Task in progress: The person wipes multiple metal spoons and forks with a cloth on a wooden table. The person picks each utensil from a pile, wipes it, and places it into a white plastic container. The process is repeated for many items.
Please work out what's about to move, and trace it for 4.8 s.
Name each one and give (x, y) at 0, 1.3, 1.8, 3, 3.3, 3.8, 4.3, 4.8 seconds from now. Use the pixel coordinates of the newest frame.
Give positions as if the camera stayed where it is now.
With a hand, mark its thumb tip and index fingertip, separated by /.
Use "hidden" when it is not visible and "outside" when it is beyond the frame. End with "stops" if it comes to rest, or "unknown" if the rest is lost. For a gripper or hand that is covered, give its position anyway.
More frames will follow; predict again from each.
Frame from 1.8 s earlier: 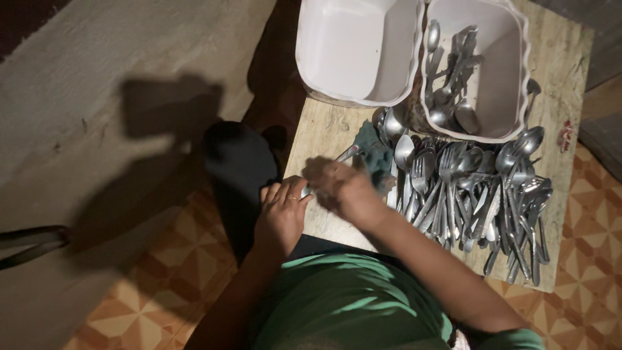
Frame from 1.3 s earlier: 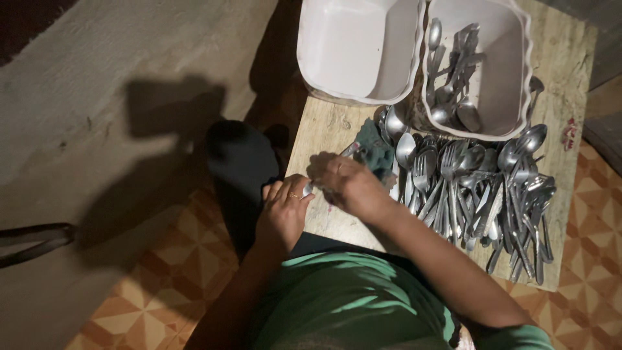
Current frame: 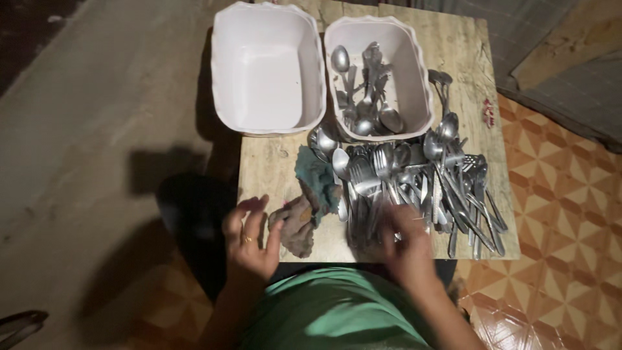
grey and teal cloth: (305, 199) (305, 199) (305, 199) (305, 199) (299, 197) (313, 185) (294, 182) (290, 195)
metal spoon: hidden hidden (372, 90) (277, 236) (239, 206) (270, 216) (268, 219) (265, 224)
left hand: (281, 223)/(266, 201) (258, 206)/(248, 196) (259, 207)/(250, 191) (253, 251)/(254, 242) (225, 236)/(234, 231) (256, 237)/(257, 225) stops
right hand: (390, 229)/(383, 203) (390, 114)/(397, 109) (367, 114)/(371, 109) (296, 197)/(286, 194) (288, 235)/(274, 213) (327, 176)/(326, 160) (277, 189)/(280, 177) (274, 216)/(264, 201)

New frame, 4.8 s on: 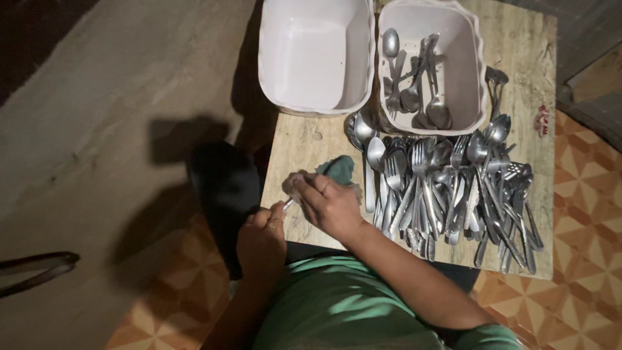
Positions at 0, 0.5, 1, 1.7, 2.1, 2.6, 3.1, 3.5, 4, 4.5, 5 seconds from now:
grey and teal cloth: (326, 177) (335, 158) (335, 167) (324, 153) (367, 168) (377, 174) (355, 170) (344, 188) (361, 170) (343, 190) (355, 174)
metal spoon: (290, 203) (296, 200) (298, 204) (297, 186) (307, 187) (306, 184) (308, 185) (310, 173) (302, 183) (308, 174) (302, 183)
left hand: (279, 218)/(279, 203) (278, 227)/(283, 216) (293, 224)/(295, 218) (292, 216)/(290, 206) (305, 207)/(301, 199) (277, 171)/(276, 164) (292, 213)/(279, 192) (297, 210)/(286, 189) (299, 209)/(285, 192) (294, 214)/(286, 191) (299, 211)/(286, 191)
right hand: (301, 197)/(294, 180) (341, 146)/(339, 137) (311, 187)/(308, 178) (322, 154)/(327, 149) (379, 150)/(375, 151) (400, 153)/(391, 152) (363, 158)/(368, 153) (298, 195)/(292, 184) (316, 145)/(322, 145) (298, 187)/(296, 180) (316, 143)/(323, 145)

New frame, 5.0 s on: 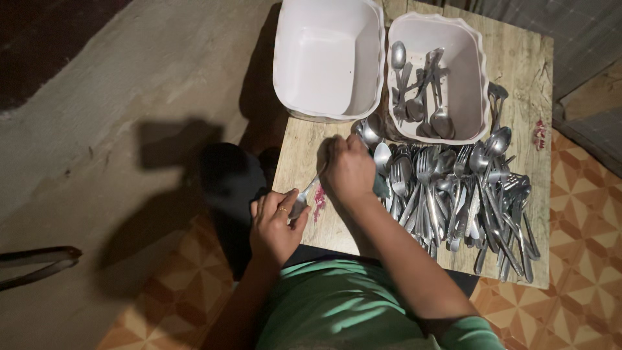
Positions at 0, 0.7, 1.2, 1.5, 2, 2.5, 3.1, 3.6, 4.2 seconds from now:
grey and teal cloth: (364, 175) (361, 177) (343, 152) (351, 164) (346, 174) (357, 178) (353, 190) (358, 175) (356, 185)
left hand: (309, 210)/(297, 190) (309, 210)/(298, 190) (304, 209)/(298, 198) (293, 202)/(292, 194) (305, 207)/(290, 187) stops
right hand: (328, 144)/(334, 146) (319, 154)/(326, 153) (345, 145)/(353, 149) (351, 154)/(349, 149) (335, 172)/(339, 166) (321, 163)/(323, 160) (308, 186)/(311, 174) (322, 162)/(326, 164) (376, 161)/(374, 147)

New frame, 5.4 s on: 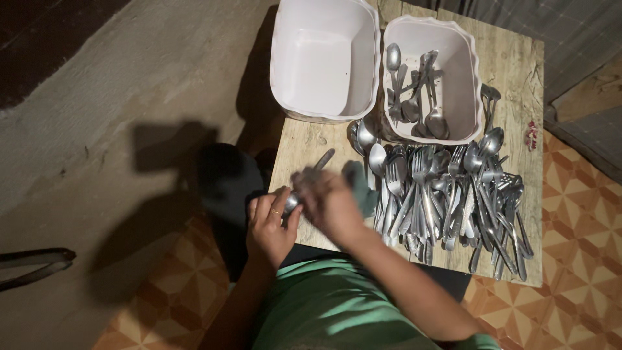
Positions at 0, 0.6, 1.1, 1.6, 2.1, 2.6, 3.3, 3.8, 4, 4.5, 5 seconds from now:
grey and teal cloth: (348, 185) (356, 177) (362, 167) (362, 169) (351, 182) (357, 181) (358, 175) (343, 181) stops
metal spoon: (308, 180) (305, 183) (308, 182) (308, 183) (308, 182) (307, 182) (307, 182) (273, 186) (285, 229) (414, 195) hidden
left hand: (300, 208)/(288, 189) (302, 208)/(288, 190) (303, 209)/(289, 190) (303, 210)/(289, 191) (302, 210)/(289, 191) (303, 209)/(289, 191) (303, 209)/(290, 189) (268, 219)/(253, 203) (293, 238)/(285, 221) (349, 207)/(335, 160) (309, 181)/(300, 175)
right hand: (308, 188)/(315, 172) (313, 180)/(312, 169) (323, 155)/(326, 160) (323, 161)/(324, 163) (307, 189)/(309, 185) (313, 193)/(312, 181) (314, 182)/(313, 178) (318, 195)/(319, 169) (326, 226)/(316, 204) (411, 207)/(419, 194) (429, 190)/(436, 186)

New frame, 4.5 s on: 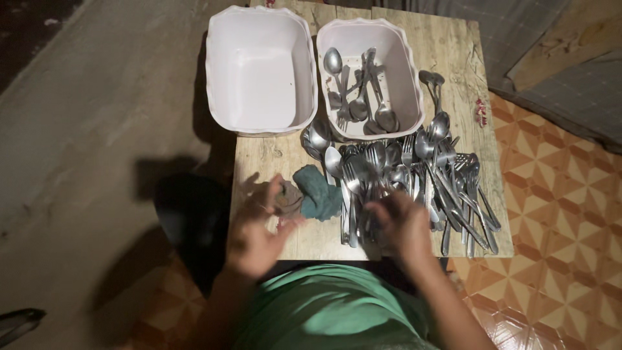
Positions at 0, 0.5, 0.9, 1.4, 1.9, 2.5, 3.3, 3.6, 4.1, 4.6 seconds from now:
grey and teal cloth: (303, 197) (303, 197) (303, 197) (303, 197) (303, 197) (303, 197) (314, 192) (285, 213) (295, 202) (275, 203)
metal spoon: hidden hidden hidden (378, 81) (381, 86) (255, 206) (250, 206) (259, 208) (262, 211) (270, 218)
left hand: (301, 220)/(277, 176) (263, 198)/(252, 194) (252, 201)/(240, 193) (258, 202)/(244, 182) (257, 203)/(242, 185) (264, 232)/(255, 219) (252, 236)/(261, 232) (261, 234)/(270, 231) (265, 237)/(268, 233) (276, 237)/(284, 240)
right hand: (370, 207)/(377, 193) (387, 187)/(394, 181) (394, 107)/(399, 107) (369, 95)/(385, 89) (379, 95)/(389, 95) (274, 221)/(263, 211) (317, 197)/(311, 176) (301, 224)/(292, 200) (299, 207)/(296, 191) (276, 218)/(275, 211)

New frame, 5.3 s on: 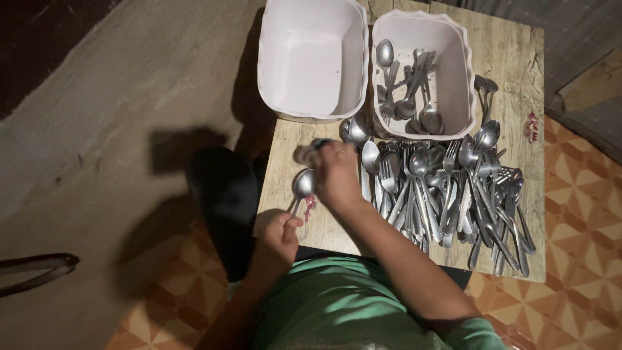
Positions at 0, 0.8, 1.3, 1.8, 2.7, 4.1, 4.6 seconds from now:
grey and teal cloth: (316, 154) (292, 175) (329, 157) (322, 203) (352, 198) (323, 165) (311, 185)
metal spoon: (298, 197) (290, 198) (296, 191) (299, 184) (304, 181) (304, 185) (312, 173)
left hand: (294, 218)/(300, 218) (278, 220)/(288, 214) (299, 209)/(306, 205) (301, 222)/(285, 199) (303, 205)/(289, 191) (304, 202)/(293, 189) (299, 208)/(291, 189)
right hand: (316, 158)/(317, 154) (295, 183)/(293, 169) (334, 151)/(335, 143) (319, 204)/(312, 204) (359, 191)/(342, 179) (318, 169)/(318, 174) (301, 198)/(297, 186)

